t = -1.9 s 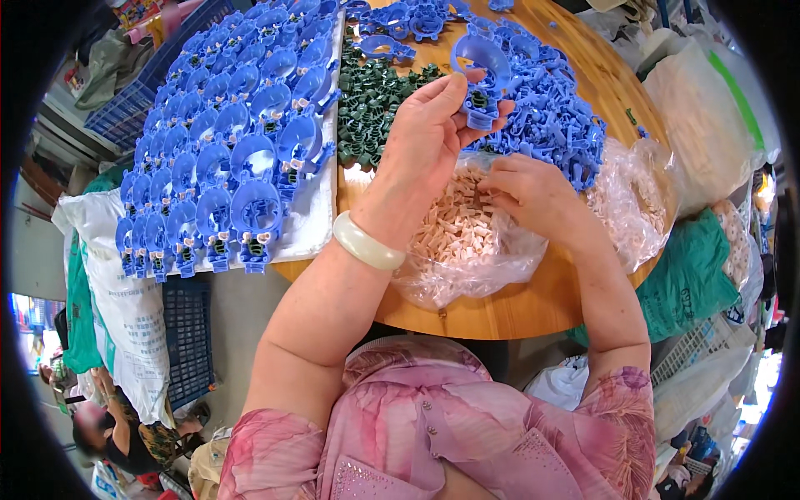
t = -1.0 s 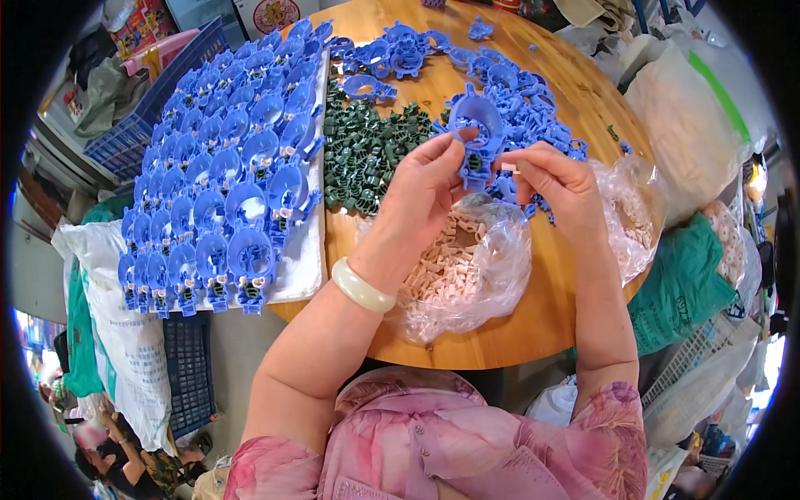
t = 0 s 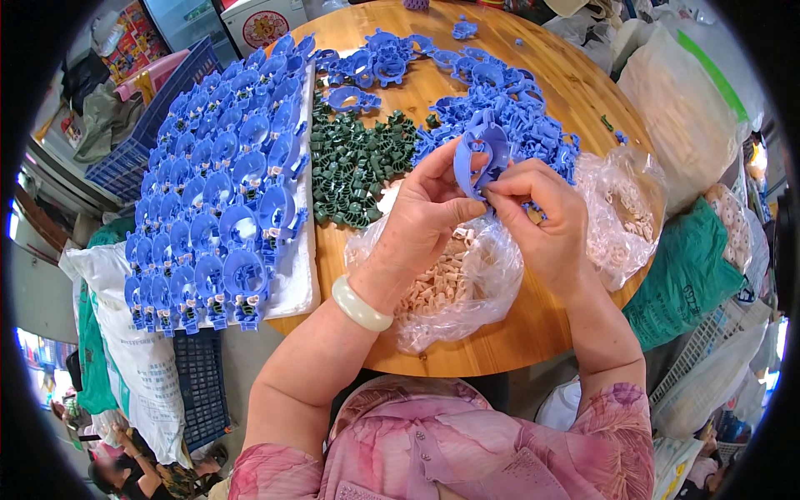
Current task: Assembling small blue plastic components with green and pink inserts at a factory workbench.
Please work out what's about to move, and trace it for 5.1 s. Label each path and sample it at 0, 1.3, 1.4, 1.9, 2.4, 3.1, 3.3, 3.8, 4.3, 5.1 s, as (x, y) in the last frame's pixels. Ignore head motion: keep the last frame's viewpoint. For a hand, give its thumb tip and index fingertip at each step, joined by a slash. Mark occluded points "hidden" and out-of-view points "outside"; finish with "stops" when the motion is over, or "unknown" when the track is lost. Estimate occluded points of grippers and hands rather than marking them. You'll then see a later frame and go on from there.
blue plastic toy shell: (481, 165) (482, 163) (481, 163) (495, 167) (499, 171) (507, 179) stops
small pink insert: (482, 194) (481, 193) (480, 193) (492, 197) (497, 201) (505, 207) (504, 206) (506, 207) (509, 212) (502, 210)
small pink insert: hidden hidden hidden (614, 187) (523, 190) (518, 191) (517, 188) (517, 187) (516, 191) (514, 199)
left hand: (481, 206)/(468, 137) (478, 195)/(484, 142) (477, 195)/(485, 143) (486, 200)/(493, 146) (490, 209)/(491, 145) (499, 220)/(496, 149) (498, 217)/(493, 147) (501, 222)/(496, 146) (504, 228)/(498, 152) (498, 219)/(499, 156)
right hand: (494, 197)/(497, 191) (613, 201)/(612, 194) (615, 200)/(613, 193) (620, 194)/(617, 186) (545, 202)/(541, 195) (529, 200)/(532, 191) (533, 201)/(535, 192) (530, 198)/(532, 197) (524, 197)/(528, 198) (522, 206)/(528, 207)

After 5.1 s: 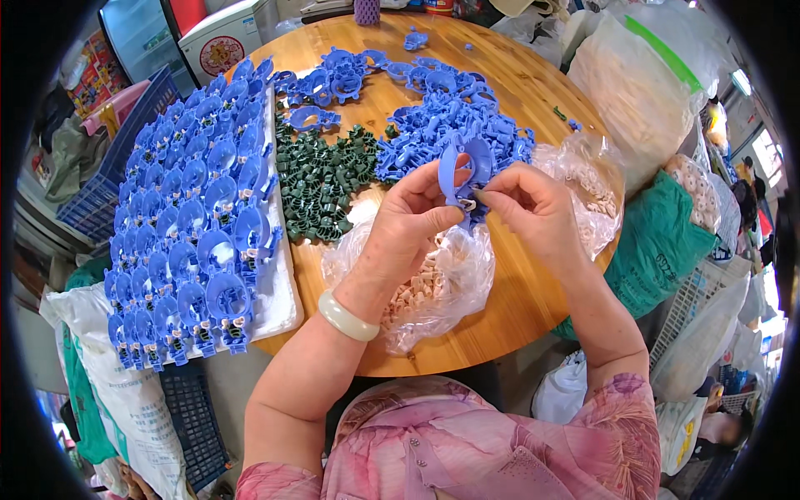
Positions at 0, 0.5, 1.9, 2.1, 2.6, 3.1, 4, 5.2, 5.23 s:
blue plastic toy shell: (465, 179) (473, 188) (462, 178) (464, 178) (459, 183) (447, 174) (455, 178) (458, 193) (458, 194)
small blue plastic limb: hidden hidden hidden hidden hidden hidden (497, 186) (452, 174) (452, 174)
left hand: (463, 214)/(458, 156) (447, 194)/(473, 165) (431, 189)/(438, 157) (436, 188)/(442, 159) (431, 188)/(439, 164) (415, 177)/(419, 156) (425, 183)/(428, 162) (431, 187)/(438, 172) (432, 187)/(438, 172)
right hand: (485, 199)/(491, 199) (498, 151)/(482, 150) (477, 166)/(485, 181) (479, 170)/(486, 186) (478, 169)/(480, 184) (492, 217)/(485, 204) (512, 182)/(503, 166) (466, 178)/(460, 165) (466, 178)/(460, 165)

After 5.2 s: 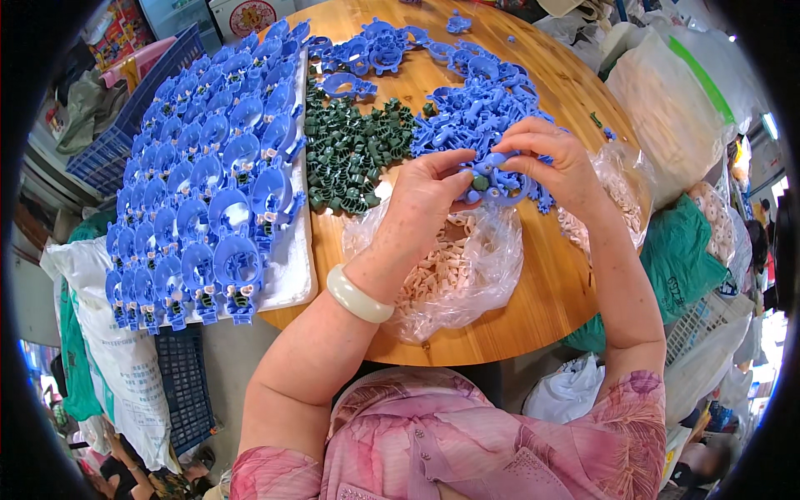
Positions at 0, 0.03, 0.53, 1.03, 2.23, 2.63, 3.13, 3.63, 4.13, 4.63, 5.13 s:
small blue plastic limb: hidden hidden hidden hidden hidden hidden (542, 190) (537, 220) (546, 209) (518, 200) (502, 197)
left hand: (470, 171)/(477, 157) (471, 172)/(477, 157) (473, 173)/(479, 159) (475, 176)/(480, 161) (475, 185)/(480, 159) (474, 178)/(474, 155) (464, 171)/(460, 150) (468, 172)/(465, 153) (468, 173)/(463, 153) (473, 173)/(471, 157) (474, 175)/(470, 158)
right hand: (508, 167)/(503, 153) (508, 168)/(503, 154) (507, 170)/(502, 157) (506, 173)/(501, 159) (511, 184)/(504, 169) (512, 179)/(506, 160) (544, 196)/(546, 177) (533, 228)/(534, 216) (550, 217)/(543, 201) (531, 206)/(529, 190) (515, 208)/(511, 192)

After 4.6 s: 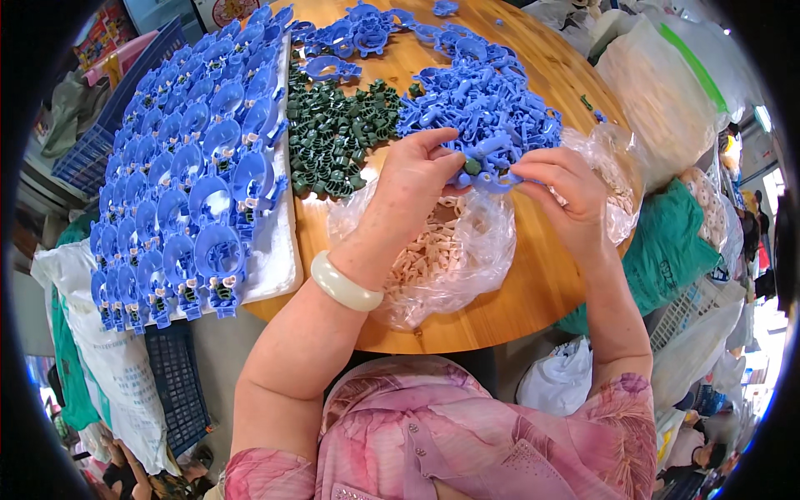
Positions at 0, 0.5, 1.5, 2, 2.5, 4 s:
blue plastic toy shell: (489, 162) (488, 165) (486, 159) (486, 160) (487, 160) (470, 115)
small blue plastic limb: (510, 179) (493, 176) (486, 175) (491, 176) (490, 177) hidden
left hand: (463, 152)/(459, 136) (464, 154)/(458, 138) (465, 153)/(457, 138) (464, 156)/(456, 138) (467, 157)/(457, 137) (432, 151)/(437, 91)
right hand: (524, 185)/(522, 168) (507, 187)/(503, 171) (499, 187)/(497, 169) (503, 189)/(500, 167) (503, 189)/(500, 170) (546, 170)/(545, 146)

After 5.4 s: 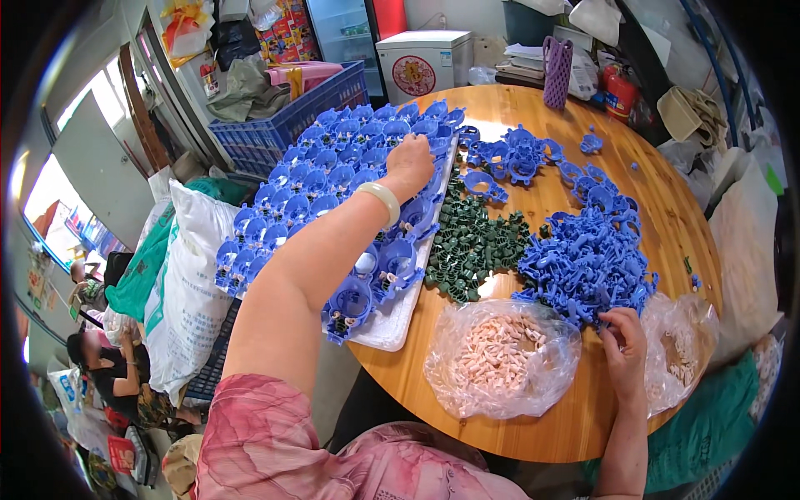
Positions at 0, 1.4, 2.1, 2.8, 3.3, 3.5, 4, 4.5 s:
blue plastic toy shell: (484, 187) (600, 237) (614, 312) (509, 203) (498, 197) (516, 209) (564, 245) (567, 253)
dark green insert: hidden hidden hidden hidden hidden (548, 261) (561, 271) (565, 277)
left hand: (432, 158)/(421, 147) (578, 268)/(595, 261) (598, 325)/(610, 307) (503, 214)/(517, 192) (493, 207)/(508, 194) (506, 216)/(523, 206) (547, 255)/(562, 242) (549, 265)/(567, 250)
right hand: (606, 333)/(606, 321) (623, 316)/(619, 300) (626, 316)/(624, 296) (559, 288)/(556, 279) (518, 271)/(513, 265) (546, 272)/(545, 256) (567, 284)/(566, 272) (572, 286)/(576, 282)

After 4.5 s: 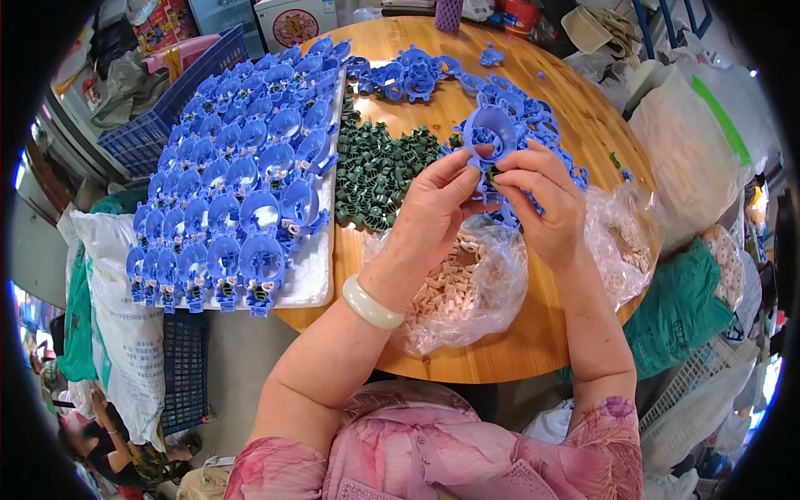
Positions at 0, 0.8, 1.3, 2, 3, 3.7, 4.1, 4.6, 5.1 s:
blue plastic toy shell: (490, 147) (488, 148) (466, 134) (460, 125) (505, 159) (509, 160) (507, 157) (519, 175) (514, 189)
dark green insert: (492, 175) (486, 175) (469, 160) (463, 149) hidden hidden (510, 188) (517, 202) (519, 218)
small pink insert: hidden hidden hidden (454, 241) (503, 183) (504, 189) (502, 185) (506, 189) (513, 210)
left hand: (472, 167)/(488, 149) (468, 163)/(486, 147) (453, 151)/(471, 138) (441, 138)/(459, 124) (494, 182)/(500, 155) (503, 202)/(502, 162) (498, 199)/(500, 160) (495, 189)/(514, 181) (485, 178)/(516, 179)
right hand: (503, 184)/(507, 178) (503, 190)/(505, 177) (518, 174)/(519, 164) (463, 250)/(454, 241) (519, 190)/(519, 180) (514, 197)/(517, 189) (515, 193)/(519, 179) (534, 162)/(527, 149) (525, 166)/(515, 162)

